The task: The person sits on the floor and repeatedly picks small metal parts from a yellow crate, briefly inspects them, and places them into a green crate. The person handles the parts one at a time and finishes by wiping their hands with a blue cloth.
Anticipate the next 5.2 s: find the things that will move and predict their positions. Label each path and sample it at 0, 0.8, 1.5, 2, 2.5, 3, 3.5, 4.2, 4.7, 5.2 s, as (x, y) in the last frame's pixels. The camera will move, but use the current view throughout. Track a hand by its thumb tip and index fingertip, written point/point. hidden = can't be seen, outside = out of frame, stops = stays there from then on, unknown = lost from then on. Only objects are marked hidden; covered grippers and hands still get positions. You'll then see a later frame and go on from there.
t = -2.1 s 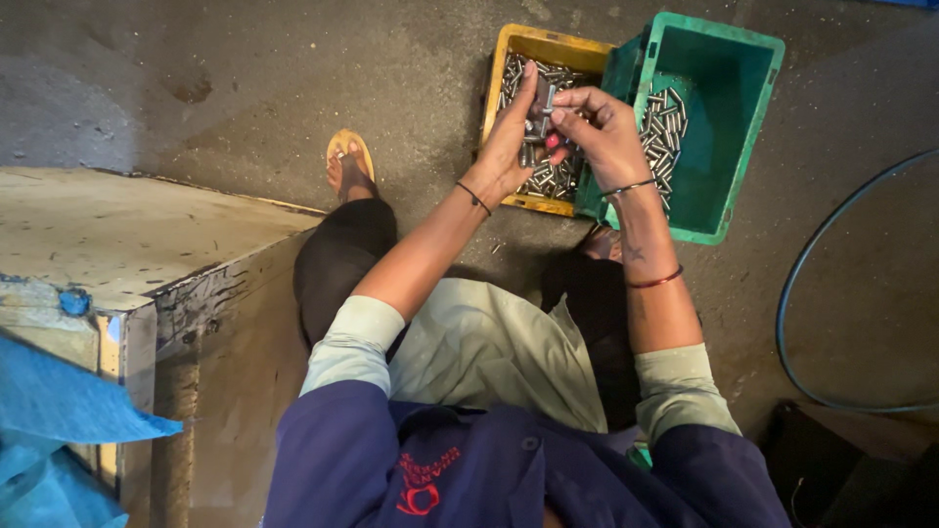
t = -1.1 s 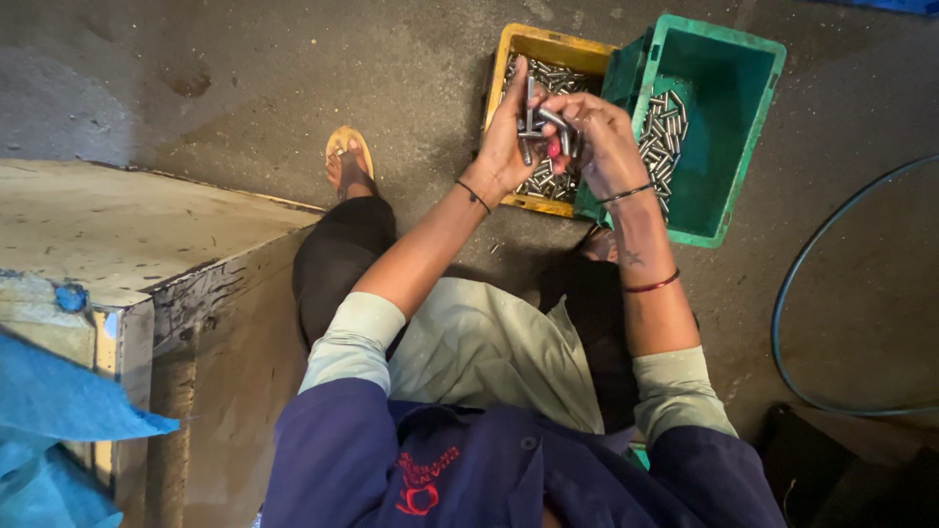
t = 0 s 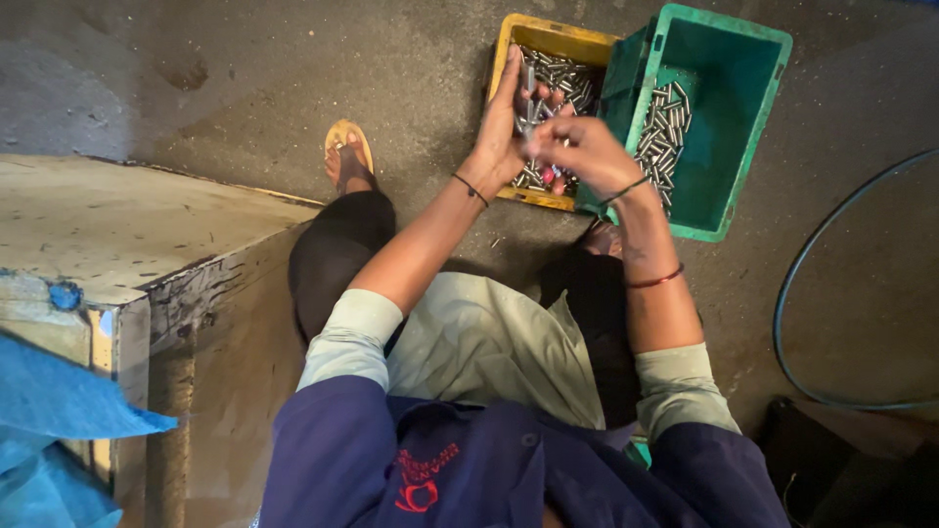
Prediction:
slotted metal gauge plate: (528, 85) (535, 96) (517, 80) (517, 80) (535, 83) (533, 78) (524, 78) (510, 73) (525, 78) (530, 93)
left hand: (510, 54)/(536, 85) (512, 55)/(536, 98) (490, 54)/(518, 86) (495, 58)/(517, 95) (514, 74)/(543, 92) (514, 67)/(547, 84) (506, 67)/(531, 83) (504, 62)/(522, 83) (508, 74)/(533, 80) (515, 80)/(531, 96)
right hand: (531, 147)/(531, 153) (546, 109)/(539, 104) (526, 137)/(535, 108) (546, 111)/(550, 108) (522, 135)/(543, 100) (516, 147)/(526, 123) (525, 138)/(531, 119) (531, 138)/(538, 112) (519, 148)/(531, 114) (520, 152)/(525, 125)

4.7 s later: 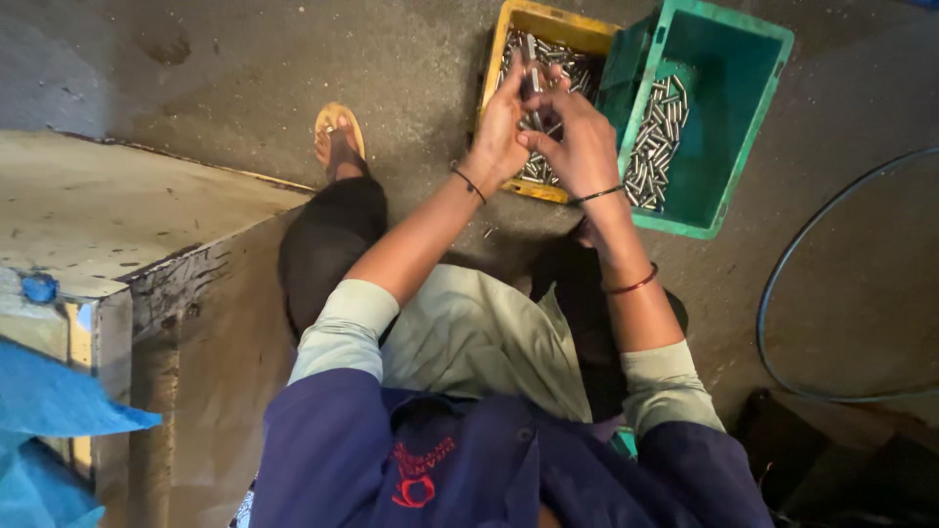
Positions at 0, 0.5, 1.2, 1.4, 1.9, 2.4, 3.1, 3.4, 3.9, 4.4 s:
slotted metal gauge plate: (530, 65) (533, 80) (531, 64) (529, 51) (542, 66) (546, 84) (524, 80) (539, 83) stops
handful of steel pins: (533, 119) (537, 117) (544, 115) (568, 98) (570, 91) (563, 110) (584, 128) (562, 98) stops
left hand: (512, 60)/(538, 67) (518, 66)/(534, 84) (512, 53)/(538, 65) (509, 45)/(533, 51) (524, 49)/(552, 61) (522, 50)/(557, 85) (500, 43)/(529, 70) (517, 51)/(544, 77) stops
right hand: (521, 139)/(535, 104) (522, 143)/(528, 115) (539, 125)/(542, 96) (557, 106)/(580, 67) (567, 91)/(582, 48) (575, 91)/(573, 82) (589, 96)/(583, 86) (575, 100)/(571, 81) (576, 100)/(571, 89) (564, 101)/(560, 87)

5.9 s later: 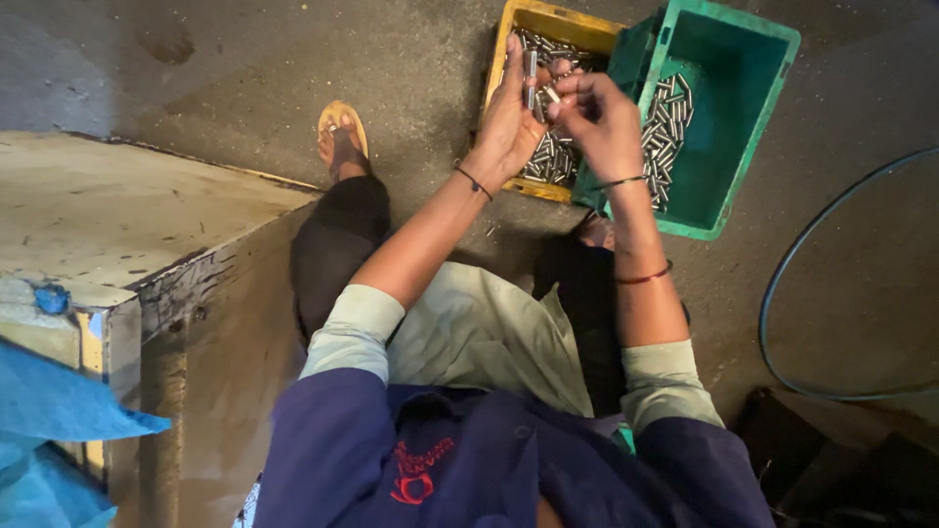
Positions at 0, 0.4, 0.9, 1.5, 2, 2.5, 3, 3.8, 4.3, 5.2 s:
slotted metal gauge plate: (530, 76) (540, 90) (547, 96) (532, 85) (542, 91) (543, 93) (544, 87) (548, 93) (549, 91) (537, 91)
left hand: (508, 44)/(551, 62) (520, 51)/(563, 79) (527, 54)/(566, 79) (511, 44)/(563, 64) (522, 48)/(565, 76) (524, 53)/(563, 80) (524, 50)/(572, 75) (527, 45)/(569, 76) (535, 39)/(580, 69) (521, 42)/(559, 75)

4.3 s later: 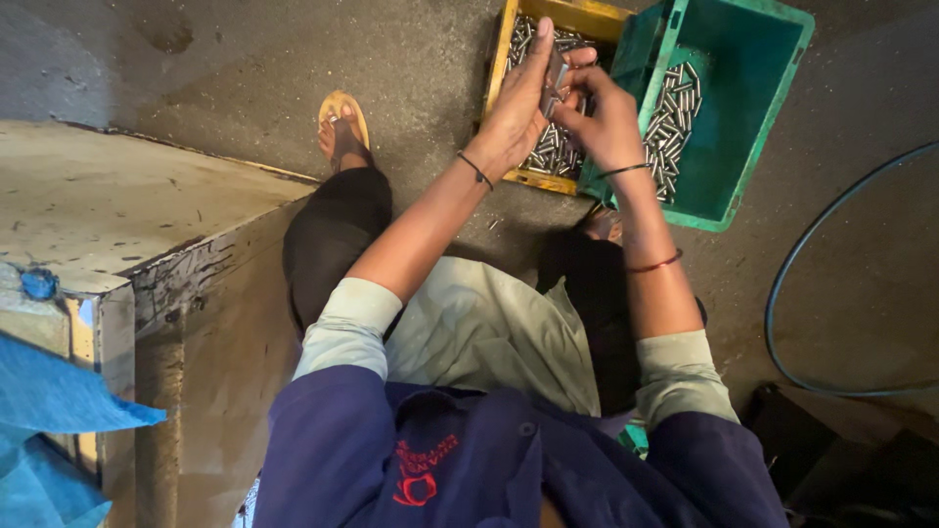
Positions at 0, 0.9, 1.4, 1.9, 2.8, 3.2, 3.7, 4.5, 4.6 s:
slotted metal gauge plate: (555, 81) (543, 81) (535, 74) (524, 94) (528, 89) (531, 96) (534, 92) (586, 66) (591, 50)
handful of steel pins: hidden hidden hidden hidden hidden (629, 149) (688, 122) (652, 98) (620, 95)
left hand: (542, 27)/(587, 58) (527, 30)/(565, 65) (512, 32)/(543, 54) (511, 50)/(528, 74) (518, 50)/(540, 76) (522, 50)/(539, 72) (524, 51)/(538, 73) (559, 68)/(586, 75) (560, 69)/(585, 70)
right hand: (558, 104)/(568, 82) (563, 96)/(559, 82) (589, 95)/(587, 71) (626, 129)/(662, 89) (596, 154)/(619, 122) (613, 136)/(624, 134) (727, 88)/(709, 92) (718, 65)/(678, 79) (704, 70)/(667, 79)

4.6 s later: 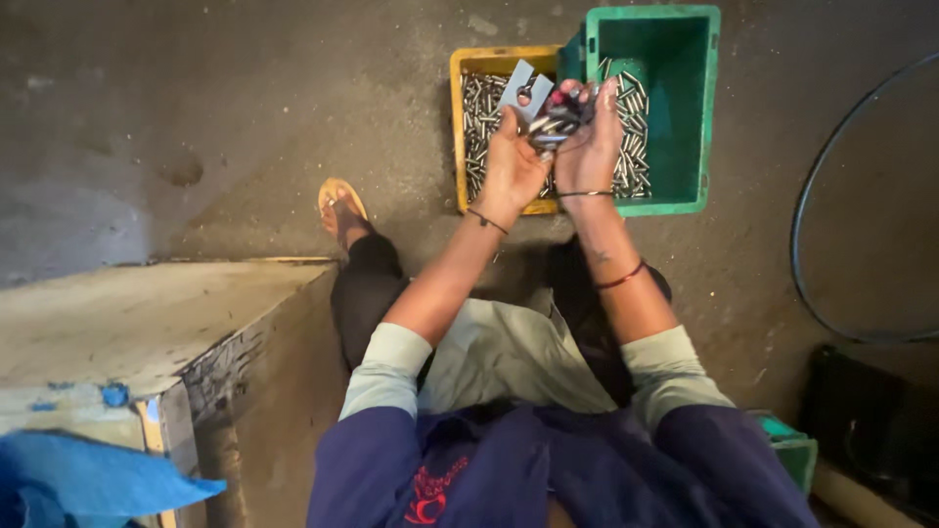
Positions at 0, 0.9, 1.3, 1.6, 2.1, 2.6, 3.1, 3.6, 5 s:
slotted metal gauge plate: (525, 91) (517, 119) (521, 124) (521, 122) (517, 122) (512, 123) (511, 129) (521, 129) (508, 118)
handful of steel pins: (558, 123) (520, 158) stops
left hand: (503, 113)/(526, 108) (488, 96)/(520, 123) (494, 100)/(523, 126) (489, 96)/(527, 119) (486, 99)/(520, 126) (484, 108)/(525, 130) (485, 103)/(522, 131) (494, 104)/(529, 132) (480, 100)/(521, 119)
right hand: (615, 88)/(588, 103) (539, 130)/(535, 121) (532, 129)/(533, 121) (542, 115)/(535, 112) (525, 147)/(538, 132) (542, 131)/(535, 137) (549, 123)/(535, 121) (534, 128)/(527, 125) (533, 125)/(520, 119)

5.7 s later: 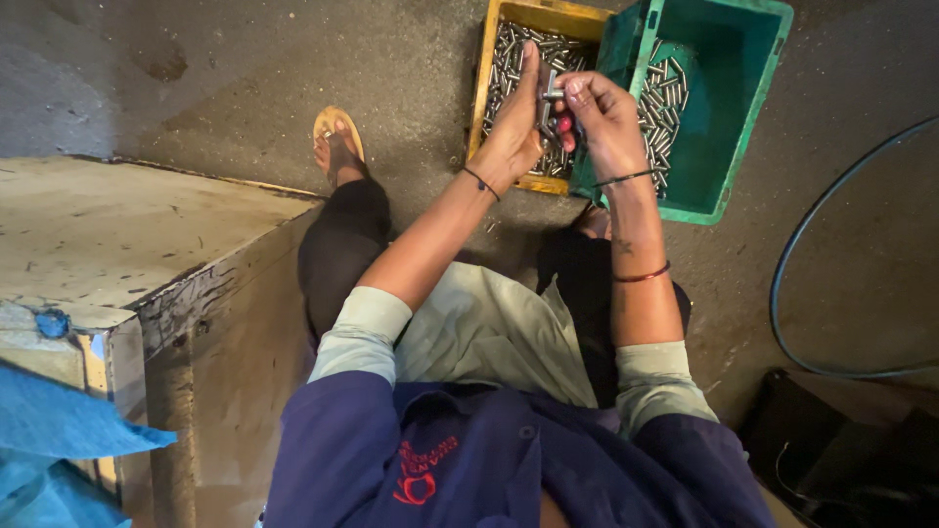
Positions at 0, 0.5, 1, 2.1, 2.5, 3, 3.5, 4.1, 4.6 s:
slotted metal gauge plate: (546, 91) (515, 72) (521, 72) (541, 89) (521, 70) (539, 86) (542, 88) (526, 76) (537, 85)
handful of steel pins: (546, 128) (533, 102) (535, 106) (539, 127) (535, 97) (536, 113) (538, 119) (535, 103) (537, 113)
left hand: (525, 49)/(556, 93) (483, 43)/(523, 70) (492, 42)/(539, 73) (517, 46)/(558, 82) (488, 36)/(518, 68) (515, 37)/(550, 75) (517, 45)/(551, 81) (497, 36)/(529, 62) (508, 41)/(539, 77)
right hand: (570, 83)/(554, 86) (532, 111)/(558, 100) (553, 98)/(553, 91) (566, 88)/(553, 88) (530, 107)/(552, 102) (563, 88)/(552, 82) (552, 91)/(549, 81) (543, 104)/(560, 94) (562, 89)/(553, 79)

